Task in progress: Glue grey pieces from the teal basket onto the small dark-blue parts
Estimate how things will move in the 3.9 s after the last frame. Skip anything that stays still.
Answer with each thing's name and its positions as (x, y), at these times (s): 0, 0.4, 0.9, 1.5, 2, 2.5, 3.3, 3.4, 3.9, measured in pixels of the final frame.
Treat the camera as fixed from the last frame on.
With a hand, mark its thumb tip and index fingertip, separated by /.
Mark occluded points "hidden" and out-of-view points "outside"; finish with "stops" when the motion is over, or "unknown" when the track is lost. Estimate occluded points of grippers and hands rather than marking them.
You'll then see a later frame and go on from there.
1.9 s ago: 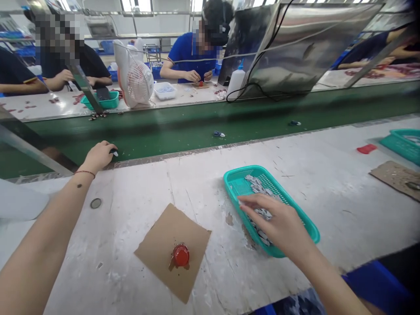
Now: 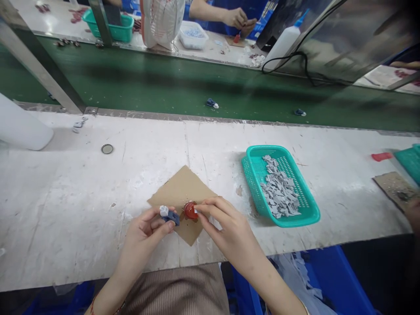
small dark-blue part with pale tip: (170, 215) (187, 214) (188, 215) (198, 218) (197, 194) (132, 83) (123, 88) stops
small dark-blue part with pale tip: (212, 104) (212, 104) (212, 104) (212, 104) (212, 104) (212, 104) (176, 89) (177, 86) (194, 152)
small grey piece: (196, 210) (206, 210) (196, 216) (205, 223) (182, 200) hidden hidden hidden hidden
small grey piece: hidden hidden hidden hidden hidden hidden (245, 223) (236, 217) (230, 219)
left hand: (175, 219)/(173, 209) (192, 218)/(192, 209) (194, 220)/(193, 210) (203, 222)/(206, 209) (190, 197)/(187, 181) (122, 103)/(118, 97) (156, 101)/(158, 101) (157, 97)/(156, 95) (172, 147)/(174, 151)
right hand: (202, 212)/(192, 210) (206, 211)/(203, 207) (199, 217)/(193, 216) (209, 211)/(199, 209) (259, 191)/(243, 188) (269, 181)/(260, 181) (249, 212)/(237, 215) (239, 213)/(233, 215) (234, 224)/(228, 221)

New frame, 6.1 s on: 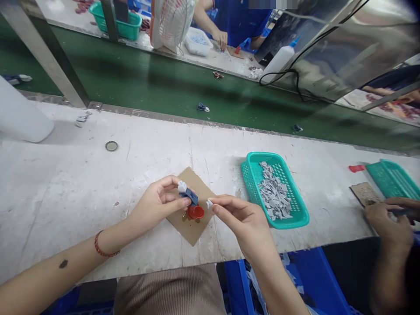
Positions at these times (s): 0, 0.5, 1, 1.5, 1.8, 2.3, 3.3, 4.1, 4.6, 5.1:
small dark-blue part with pale tip: (188, 193) (192, 201) (198, 194) (170, 148) (147, 102) (140, 93) (126, 88) (126, 88) hidden hidden
small dark-blue part with pale tip: (203, 108) (203, 108) (203, 108) (203, 108) (203, 108) (203, 108) (195, 146) (195, 193) (180, 193) (184, 203)
small grey piece: (209, 204) (197, 203) (194, 201) (162, 156) hidden hidden hidden hidden hidden hidden
small grey piece: hidden hidden hidden hidden hidden hidden (236, 223) (234, 223) (201, 213) (207, 206)
left hand: (193, 199)/(187, 193) (195, 208)/(187, 201) (195, 202)/(197, 188) (172, 152)/(166, 144) (152, 108)/(146, 104) (142, 96)/(139, 91) (187, 140)/(178, 139) (182, 193)/(177, 186) (181, 195)/(176, 192) (186, 207)/(181, 202)
right hand: (212, 204)/(208, 202) (201, 204)/(197, 202) (194, 203)/(193, 201) (272, 184)/(264, 180) (266, 184)/(260, 185) (267, 185)/(266, 187) (246, 229)/(234, 226) (238, 226)/(233, 223) (203, 213)/(198, 215) (207, 207)/(208, 206)

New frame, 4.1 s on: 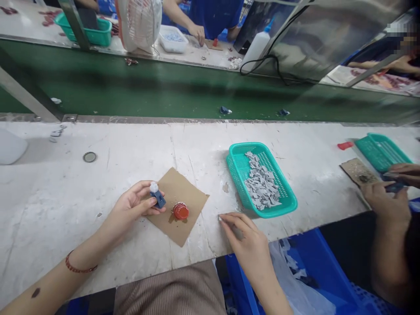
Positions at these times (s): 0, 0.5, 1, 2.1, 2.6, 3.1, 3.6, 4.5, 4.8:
small dark-blue part with pale tip: (157, 195) (143, 197) (145, 207) (141, 212) (156, 196) (130, 104) (118, 103) (90, 101) (90, 101)
small dark-blue part with pale tip: (226, 110) (226, 110) (226, 110) (226, 110) (226, 110) (226, 110) (226, 110) (161, 157) (153, 182)
small grey piece: (220, 218) (182, 212) (181, 206) (164, 213) (156, 202) hidden hidden hidden hidden
small grey piece: hidden hidden hidden hidden hidden hidden (254, 168) (220, 215) (218, 213)
left hand: (159, 195)/(156, 189) (157, 198)/(154, 195) (162, 209)/(157, 205) (161, 214)/(161, 205) (163, 198)/(165, 188) (133, 112)/(123, 107) (149, 106)/(148, 100) (157, 156)/(158, 155) (155, 181)/(156, 179)
right hand: (224, 220)/(219, 218) (184, 212)/(180, 215) (180, 207)/(183, 205) (162, 213)/(165, 209) (183, 202)/(179, 200) (260, 172)/(255, 175) (257, 172)/(249, 170) (222, 219)/(221, 221) (221, 216)/(217, 213)

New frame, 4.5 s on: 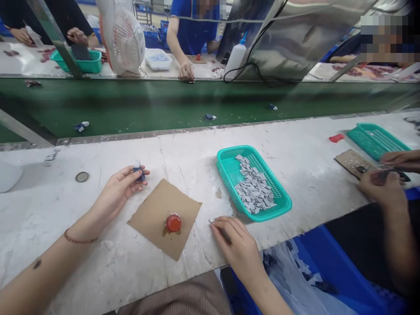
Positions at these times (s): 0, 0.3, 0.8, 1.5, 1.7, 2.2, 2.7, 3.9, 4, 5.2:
small dark-blue part with pale tip: (138, 172) (134, 196) (138, 211) (140, 222) (137, 222) (137, 216) (125, 184) (102, 124) stops
small dark-blue part with pale tip: (210, 116) (210, 116) (210, 116) (210, 116) (210, 116) (210, 116) (210, 116) (210, 116) (145, 121) (145, 194)
small grey piece: (212, 222) (210, 220) (171, 223) (155, 221) (154, 222) (150, 219) (128, 188) hidden hidden hidden
small grey piece: hidden hidden hidden hidden hidden hidden hidden hidden (251, 178) (210, 222)
left hand: (143, 170)/(145, 168) (142, 195)/(144, 192) (147, 212)/(150, 207) (153, 223)/(157, 213) (152, 224)/(156, 215) (152, 223)/(158, 198) (135, 184)/(134, 171) (139, 122)/(139, 115) (145, 124)/(146, 120) (142, 184)/(150, 188)
right hand: (215, 227)/(213, 228) (213, 223)/(209, 221) (175, 225)/(169, 224) (158, 221)/(155, 218) (156, 223)/(152, 222) (151, 219)/(152, 218) (235, 186)/(226, 183) (251, 177)/(247, 183) (254, 180)/(248, 182) (222, 227)/(210, 224)

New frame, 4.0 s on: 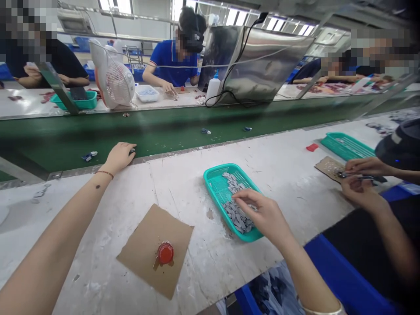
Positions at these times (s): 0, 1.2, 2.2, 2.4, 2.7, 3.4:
small dark-blue part with pale tip: (133, 151) (122, 228) (125, 244) (126, 243) (131, 249) (129, 250)
small grey piece: (234, 197) (200, 247) (157, 253) (156, 253) (149, 248) (136, 253)
left hand: (134, 151)/(136, 147) (129, 213)/(138, 216) (135, 242)/(140, 235) (136, 242)/(140, 234) (137, 253)/(140, 245) (135, 253)/(138, 244)
right hand: (236, 199)/(232, 201) (213, 251)/(200, 249) (161, 255)/(152, 255) (160, 254)/(152, 254) (150, 246)/(149, 242) (135, 255)/(133, 253)

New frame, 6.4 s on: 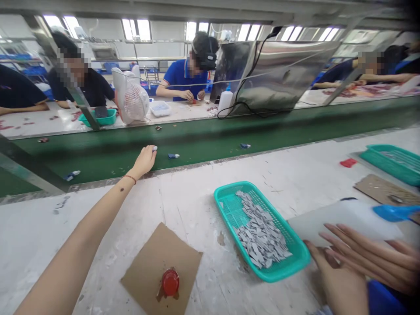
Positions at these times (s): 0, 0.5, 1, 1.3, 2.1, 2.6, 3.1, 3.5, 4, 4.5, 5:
small dark-blue part with pale tip: (154, 149) (149, 169) (141, 203) (132, 237) (125, 268) (127, 273) (121, 282) (124, 281) (133, 261) (116, 176) (121, 168)
small dark-blue part with pale tip: (173, 156) (167, 159) (155, 207) stops
white glue bottle with blue nozzle: (415, 212) outside stops
small grey piece: hidden hidden hidden (232, 236) (161, 282) (158, 278) (140, 279) (140, 282) (138, 267) hidden hidden
left hand: (158, 155)/(156, 149) (168, 159)/(165, 160) (154, 210)/(161, 200) (143, 230)/(148, 223) (139, 258)/(137, 249) (140, 273)/(139, 264) (138, 280)/(135, 273) (138, 281)/(140, 270) (142, 263)/(145, 245) (124, 178)/(121, 175) (158, 163)/(160, 156)

